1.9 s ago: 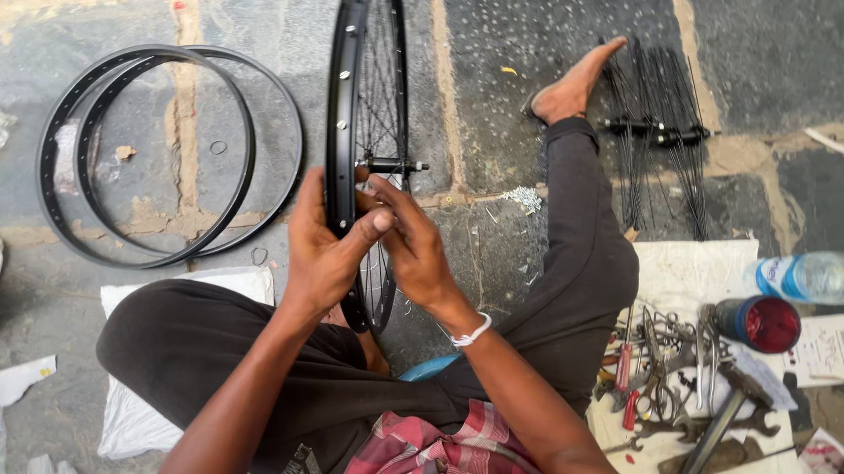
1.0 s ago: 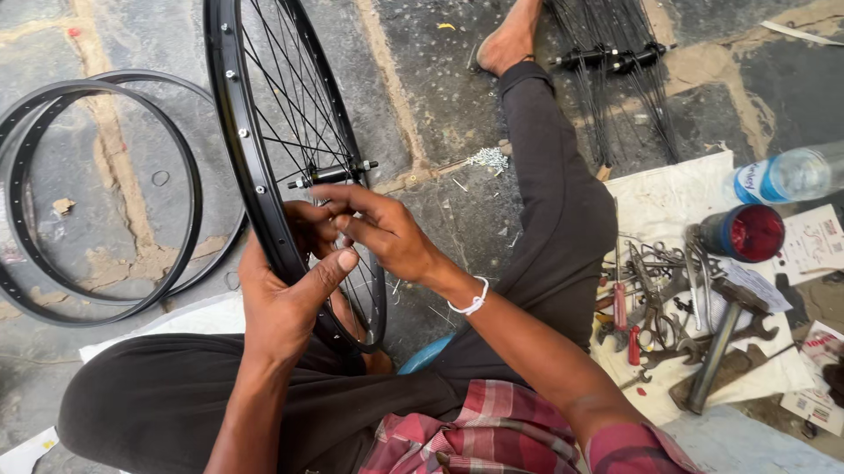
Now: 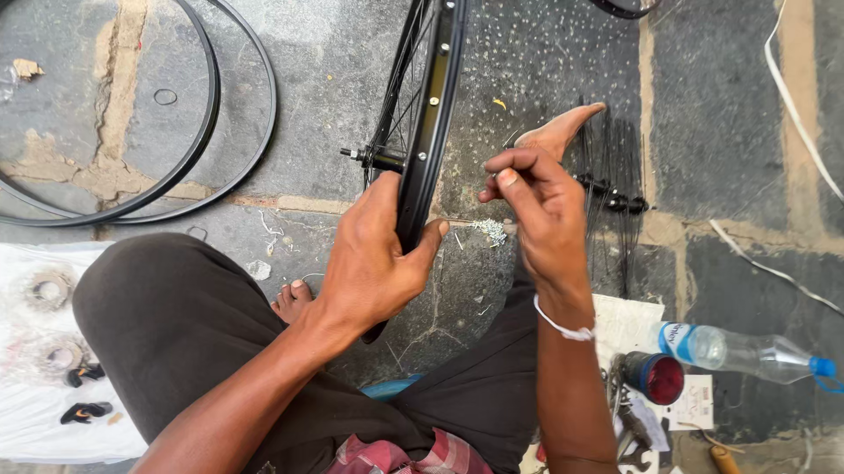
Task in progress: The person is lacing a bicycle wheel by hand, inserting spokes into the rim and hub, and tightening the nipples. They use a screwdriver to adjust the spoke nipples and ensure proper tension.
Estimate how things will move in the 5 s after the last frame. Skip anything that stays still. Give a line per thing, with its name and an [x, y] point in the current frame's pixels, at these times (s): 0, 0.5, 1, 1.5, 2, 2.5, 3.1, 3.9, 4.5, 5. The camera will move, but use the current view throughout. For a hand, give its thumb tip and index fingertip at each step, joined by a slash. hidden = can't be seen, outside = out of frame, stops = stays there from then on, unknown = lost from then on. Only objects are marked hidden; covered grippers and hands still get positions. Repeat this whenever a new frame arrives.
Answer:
black spoked bicycle wheel: [406, 145] [389, 157] [381, 156] [408, 159] [433, 162] [439, 164] [456, 177] [489, 191] [492, 200] [469, 195]
red-handled screwdriver: [590, 417] [590, 417] [590, 417] [590, 417] [590, 417] [590, 417] [590, 417] [590, 417] [590, 417] [595, 395]
left hand: [441, 223]/[408, 208] [433, 222]/[415, 200] [392, 189]/[383, 173] [376, 183]/[375, 147] [363, 170]/[366, 150] [368, 175]/[368, 149] [439, 208]/[427, 191] [471, 231]/[464, 222] [468, 233]/[468, 229] [471, 226]/[475, 227]
right hand: [503, 182]/[495, 172] [424, 212]/[410, 169] [422, 170]/[416, 161] [371, 186]/[341, 175] [377, 176]/[335, 182] [378, 185]/[340, 189] [418, 216]/[423, 201] [558, 355]/[565, 353] [552, 408]/[566, 408] [560, 403]/[572, 402]

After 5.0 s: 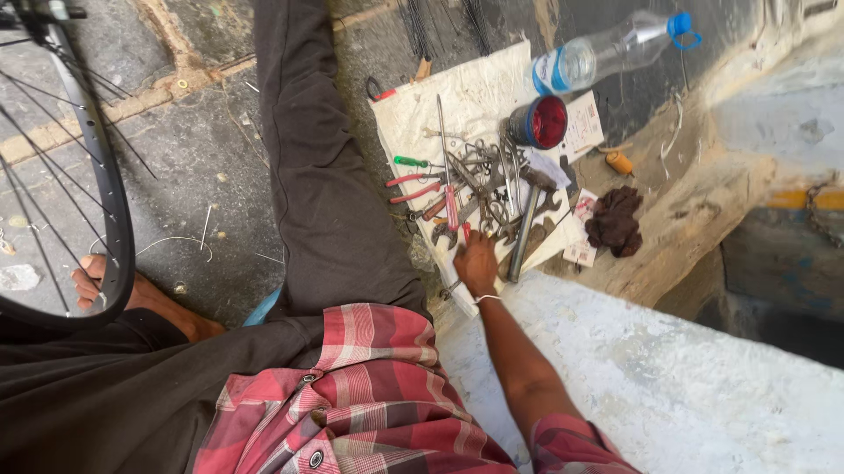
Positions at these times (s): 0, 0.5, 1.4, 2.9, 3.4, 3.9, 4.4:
black spoked bicycle wheel: [33, 99] outside outside outside outside outside outside
red-handled screwdriver: [467, 230] [541, 167] hidden hidden hidden [233, 119] [250, 179]
left hand: [79, 146]/[126, 143] outside [37, 66]/[58, 103] [42, 50]/[64, 92] [43, 45]/[58, 90] outside outside
right hand: [467, 245]/[477, 238] [581, 140]/[583, 137] unknown

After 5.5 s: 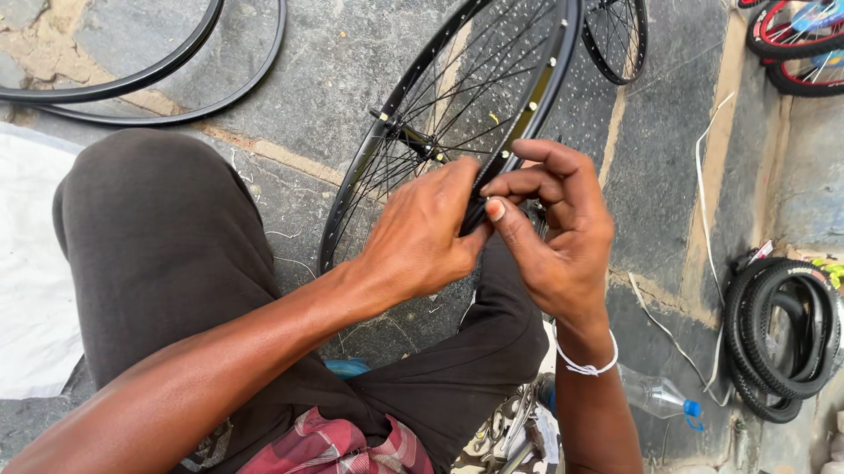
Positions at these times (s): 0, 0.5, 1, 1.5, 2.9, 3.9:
black spoked bicycle wheel: [442, 138] [442, 131] [465, 117] [482, 135] [485, 139] [449, 115]
left hand: [489, 221]/[467, 192] [487, 218]/[468, 190] [475, 175]/[460, 154] [462, 138]/[453, 110] [457, 134]/[446, 109] [473, 201]/[455, 158]
right hand: [490, 202]/[521, 147] [485, 199]/[508, 160] [524, 163]/[522, 148] [432, 150]/[405, 125] [442, 137]/[415, 141] [424, 141]/[436, 147]

